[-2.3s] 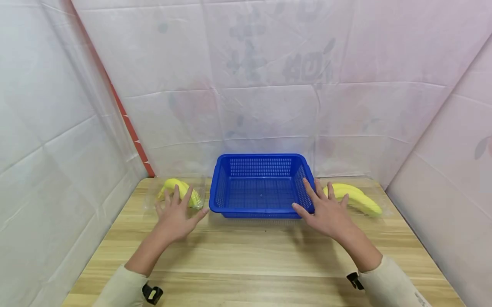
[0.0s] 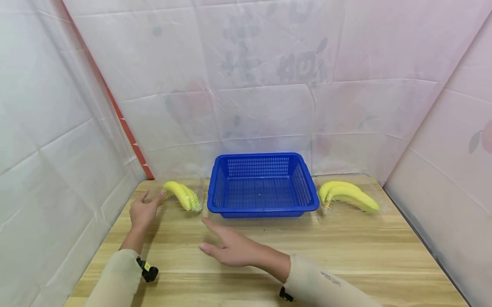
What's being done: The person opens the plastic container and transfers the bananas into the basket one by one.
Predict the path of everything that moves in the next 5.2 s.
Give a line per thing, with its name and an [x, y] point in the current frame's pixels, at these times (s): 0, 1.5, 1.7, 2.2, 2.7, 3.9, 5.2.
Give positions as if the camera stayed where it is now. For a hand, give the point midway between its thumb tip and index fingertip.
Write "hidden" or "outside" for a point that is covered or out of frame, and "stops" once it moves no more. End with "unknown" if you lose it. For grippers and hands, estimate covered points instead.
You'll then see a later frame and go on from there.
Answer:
clear plastic clamshell container: [176, 198] [177, 203] [177, 204] [177, 209] [177, 216] [183, 245] [240, 249]
bunch of yellow bananas: [182, 193] [184, 199] [184, 200] [183, 205] [183, 212] [189, 238] [245, 241]
left hand: [156, 192] [157, 199] [156, 200] [155, 207] [154, 215] [159, 240] [217, 251]
right hand: [204, 231] [203, 201] [202, 202] [202, 207] [203, 217] [215, 240] [274, 243]

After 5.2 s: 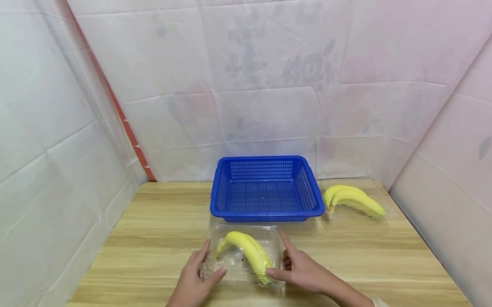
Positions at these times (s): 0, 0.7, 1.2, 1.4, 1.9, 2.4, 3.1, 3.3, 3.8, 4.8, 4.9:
right hand: [279, 249] [280, 246] [279, 245] [278, 245] [275, 246] [255, 258] [239, 258] stops

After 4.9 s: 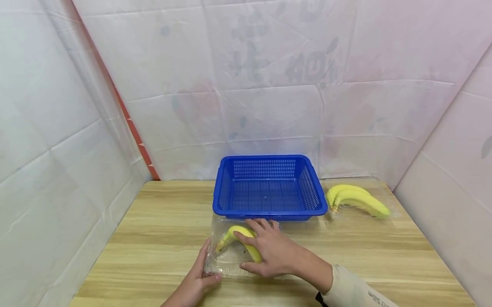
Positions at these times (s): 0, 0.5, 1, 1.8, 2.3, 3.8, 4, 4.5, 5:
left hand: [220, 258] [220, 258] [220, 258] [218, 257] [220, 256] [220, 262] [220, 265] [219, 271] [219, 271]
right hand: [240, 253] [239, 253] [239, 253] [240, 245] [243, 246] [249, 219] [250, 213] [252, 200] [251, 204]

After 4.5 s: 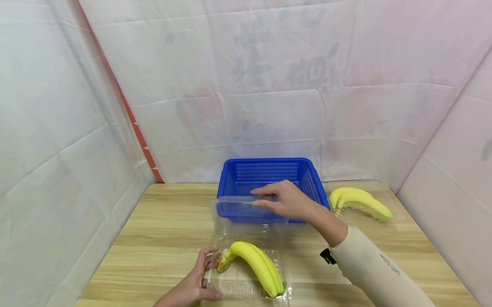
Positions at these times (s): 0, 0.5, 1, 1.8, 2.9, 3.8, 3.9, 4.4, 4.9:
bunch of yellow bananas: [257, 258] [257, 258] [257, 258] [252, 258] [253, 256] [252, 254] [252, 254] [250, 249] [248, 246]
right hand: [256, 202] [254, 206] [247, 232] [247, 262] [240, 262] [241, 260] [240, 259] [242, 255] [242, 251]

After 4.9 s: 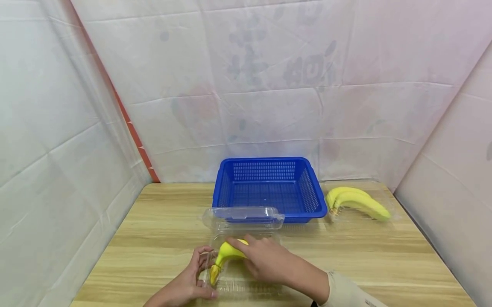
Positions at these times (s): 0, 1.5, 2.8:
bunch of yellow bananas: [241, 251] [263, 221] [283, 201]
right hand: [238, 252] [264, 213] [288, 189]

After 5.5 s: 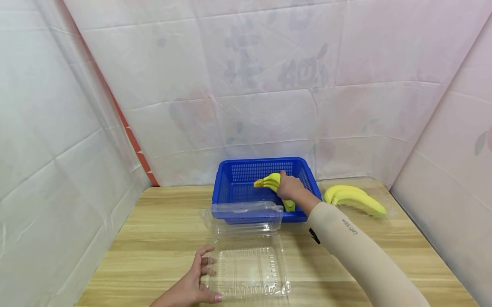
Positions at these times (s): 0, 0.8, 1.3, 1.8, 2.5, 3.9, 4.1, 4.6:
clear plastic clamshell container: [247, 254] [247, 254] [246, 254] [246, 254] [245, 258] [195, 253] [188, 253] [181, 249]
left hand: [220, 271] [221, 271] [221, 271] [221, 272] [220, 271] [170, 261] [165, 259] [156, 256]
right hand: [287, 180] [288, 181] [290, 174] [295, 240] [277, 239] [226, 239] [219, 235] [210, 239]

